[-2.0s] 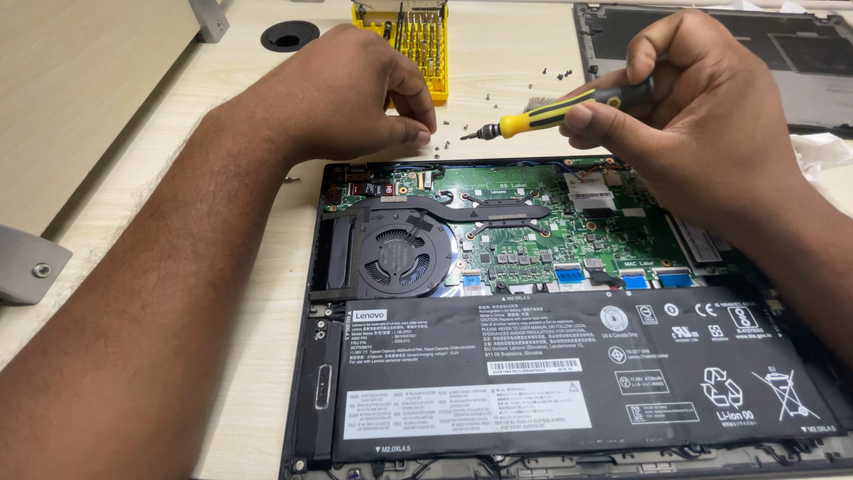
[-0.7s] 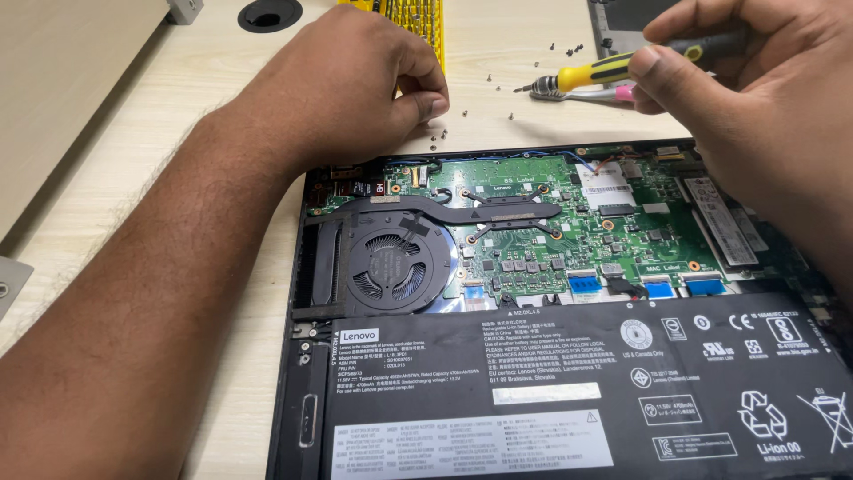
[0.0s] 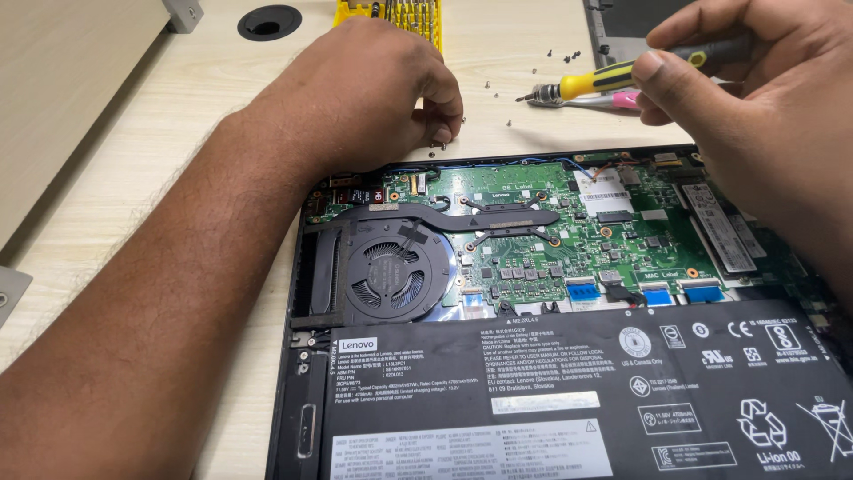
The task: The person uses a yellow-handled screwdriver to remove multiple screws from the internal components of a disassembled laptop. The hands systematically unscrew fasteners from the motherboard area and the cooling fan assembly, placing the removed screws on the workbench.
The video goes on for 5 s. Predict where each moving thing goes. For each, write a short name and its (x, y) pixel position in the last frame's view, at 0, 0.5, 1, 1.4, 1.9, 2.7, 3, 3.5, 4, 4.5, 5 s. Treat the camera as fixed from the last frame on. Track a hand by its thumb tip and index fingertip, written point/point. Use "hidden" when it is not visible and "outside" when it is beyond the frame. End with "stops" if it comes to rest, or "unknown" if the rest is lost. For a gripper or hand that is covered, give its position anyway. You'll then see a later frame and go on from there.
yellow and black screwdriver: (629, 75) (647, 36) (663, 22) (663, 27) (678, 28) (741, 49) (740, 44) (716, 68) (716, 68) (693, 55) (698, 43)
tiny metal screw: (441, 144) (511, 43) (521, 27) (521, 36) (528, 46) (638, 135) (643, 126) (629, 152) (633, 152) (635, 151) hidden
left hand: (431, 131)/(439, 122) (508, 36)/(506, 68) (511, 32)/(515, 67) (517, 36)/(517, 68) (522, 52)/(523, 73) (544, 54)/(545, 71) (548, 56)/(545, 72) (548, 60)/(544, 75) (549, 59)/(546, 75) (683, 93)/(652, 70) (699, 71)/(684, 59)
right hand: (646, 56)/(663, 45) (720, 15)/(698, 24) (732, 15)/(696, 22) (724, 20)/(694, 21) (742, 7)/(700, 24) outside/(805, 55) outside/(766, 16) outside/(741, 27) (756, 3)/(744, 31) (701, 25)/(711, 35) outside/(746, 9)

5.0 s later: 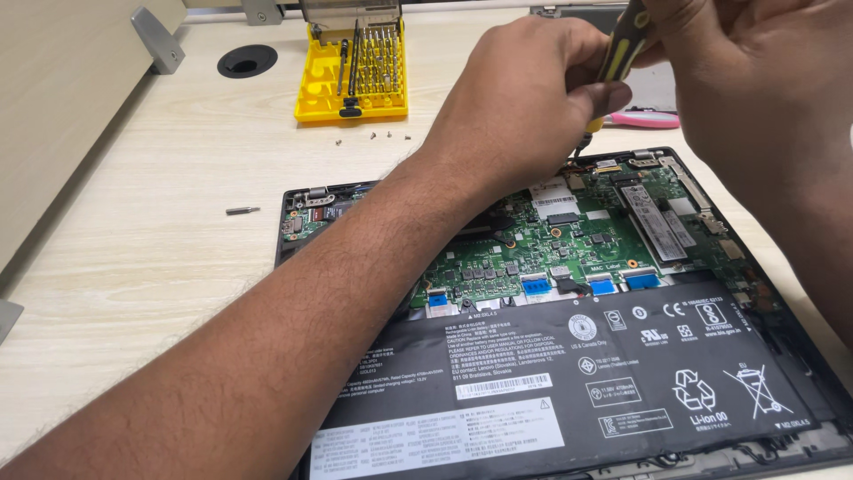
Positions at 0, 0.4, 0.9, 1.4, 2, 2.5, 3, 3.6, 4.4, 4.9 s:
yellow and black screwdriver: (616, 67) (624, 60) (619, 65) (613, 63) (616, 62) (617, 65) (617, 60) (616, 42) (603, 68) (610, 62)
left hand: (620, 90)/(608, 79) (628, 96)/(612, 73) (611, 86)/(617, 85) (629, 78)/(629, 71) (617, 98)/(598, 51) (639, 77)/(635, 22) (646, 94)/(638, 41) (634, 85)/(601, 71) (608, 99)/(593, 76) (617, 82)/(602, 80)
right hand: (645, 25)/(650, 37) (662, 12)/(661, 27) outside/(650, 14) outside/(637, 12) outside/(640, 13) outside/(641, 20) outside outside (612, 18)/(648, 30) outside

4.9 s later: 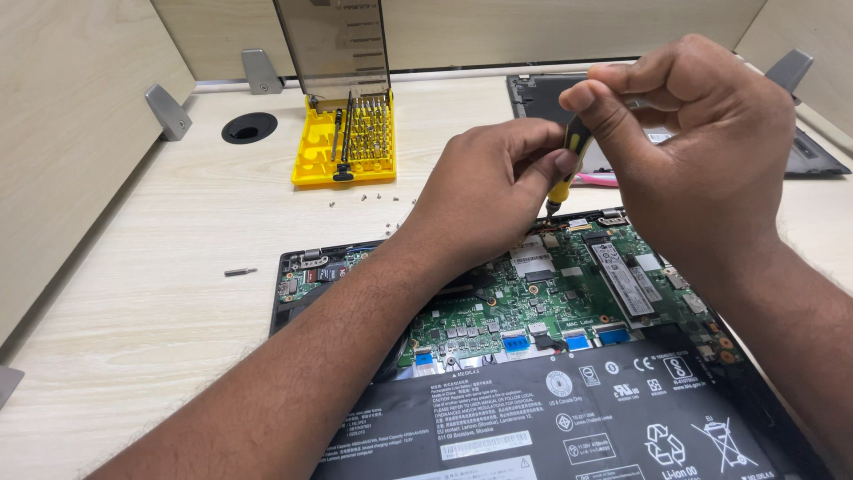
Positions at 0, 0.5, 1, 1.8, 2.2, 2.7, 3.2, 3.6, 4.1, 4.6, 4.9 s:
yellow and black screwdriver: (573, 147) (568, 141) (572, 142) (572, 148) (569, 155) (572, 146) (600, 133) (576, 155) (510, 178) (503, 185) (516, 176)
left hand: (581, 161)/(570, 157) (579, 148)/(566, 163) (588, 160)/(568, 158) (578, 154)/(580, 161) (504, 132)/(516, 112) (315, 112)/(336, 101) (246, 72)/(278, 63) (245, 83)/(276, 76) (272, 98)/(302, 87) (275, 99)/(306, 91) (364, 151)/(369, 156)
right hand: (583, 87)/(605, 102) (585, 92)/(602, 103) (591, 87)/(607, 98) (590, 87)/(604, 94) (572, 118)/(612, 100) (579, 142)/(610, 59) (601, 130)/(644, 53) (592, 144)/(639, 95) (519, 195)/(571, 194) (510, 202)/(560, 199) (536, 192)/(586, 189)

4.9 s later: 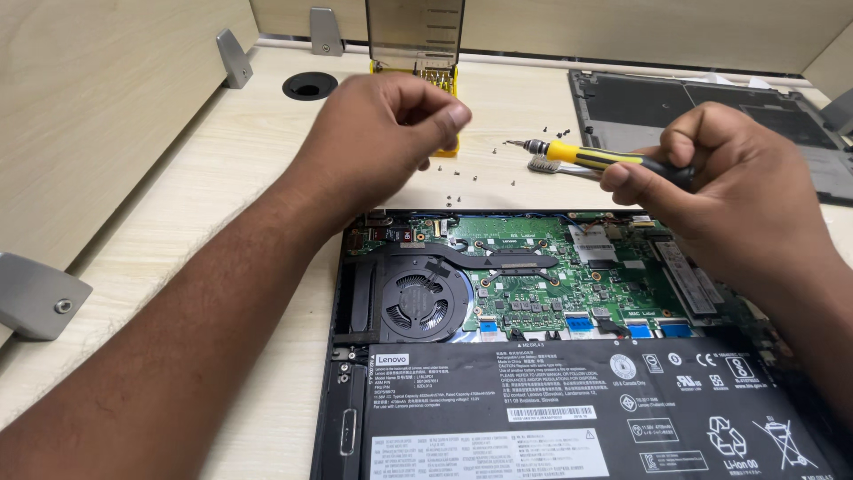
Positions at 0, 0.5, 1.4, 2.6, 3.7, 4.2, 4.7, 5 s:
yellow and black screwdriver: (598, 159) (608, 168) (608, 171) (619, 173) (642, 140) (625, 150) (513, 144) (534, 121)
tiny metal screw: (507, 141) (505, 148) (505, 150) (513, 159) (525, 177) (510, 204) (428, 224) (452, 206)
left hand: (458, 113)/(455, 120) (493, 158)/(487, 156) (496, 149)/(491, 158) (503, 156)/(499, 164) (510, 180)/(503, 181) (436, 122)/(427, 121) (407, 156)/(400, 169) (401, 140)/(395, 152)
right hand: (618, 176)/(672, 178) (643, 180)/(692, 180) (636, 194)/(688, 187) (652, 176)/(696, 170) (703, 123)/(678, 113) (679, 126)/(653, 118) (541, 114)/(532, 121) (552, 86)/(552, 97)

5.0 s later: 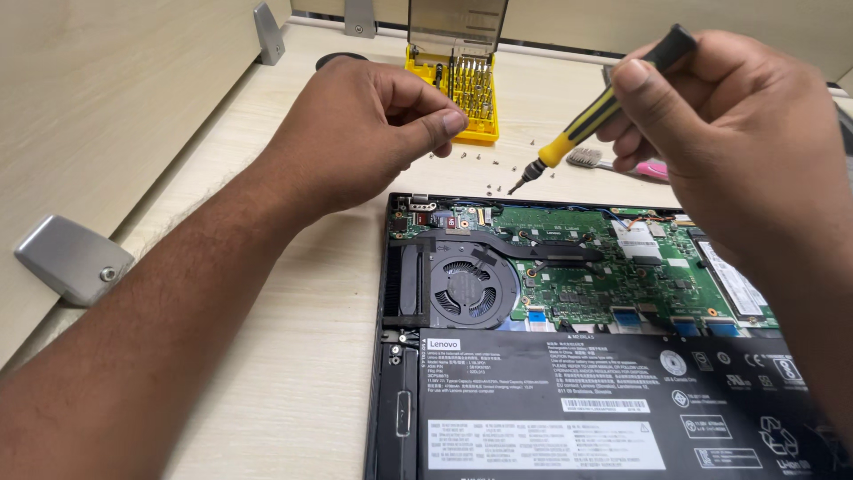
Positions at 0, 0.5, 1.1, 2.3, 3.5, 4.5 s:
yellow and black screwdriver: (598, 111) (616, 135) (516, 129) (638, 105) (763, 187) (808, 203)
tiny metal screw: (510, 192) (518, 216) (430, 218) (534, 180) (646, 277) (687, 292)
left hand: (457, 124)/(446, 136) (442, 135)/(434, 129) (399, 177)/(397, 173) (388, 191)/(384, 185) (439, 184)/(417, 192) (442, 183)/(420, 190)
right hand: (625, 75)/(618, 87) (654, 90)/(633, 105) (546, 81)/(533, 96) (690, 61)/(663, 76) (827, 150)/(797, 131) outside/(808, 207)

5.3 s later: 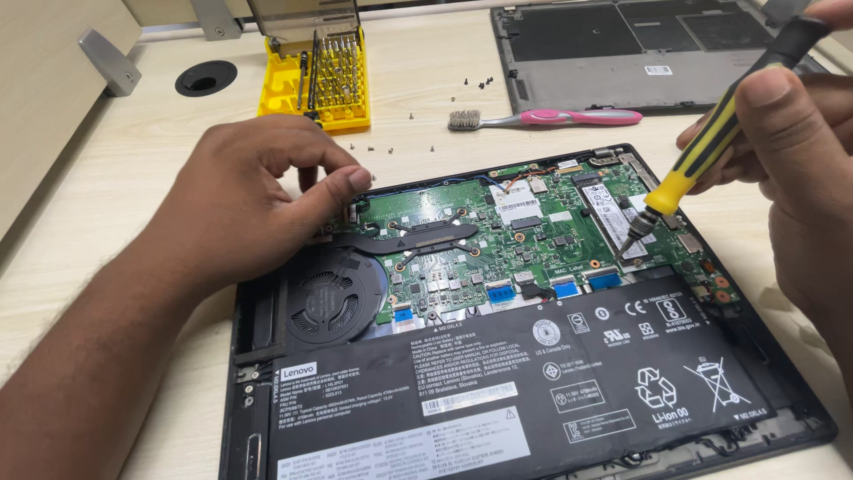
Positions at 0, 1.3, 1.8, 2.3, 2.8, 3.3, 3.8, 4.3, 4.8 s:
yellow and black screwdriver: (713, 137) (838, 174) (842, 175) (836, 181) (839, 189) (835, 171) (832, 189) (831, 193) (818, 190)
tiny metal screw: (618, 256) (735, 299) (734, 297) (733, 300) hidden hidden hidden hidden hidden
left hand: (363, 185)/(352, 184) (553, 306)/(539, 286) (553, 308)/(544, 282) (555, 310)/(546, 284) (566, 300)/(549, 277) outside/(790, 184) (846, 198)/outside outside/(836, 222) outside/(780, 217)
right hand: (754, 88)/(746, 78) outside outside/(831, 191) outside/(835, 183) outside outside outside outside outside

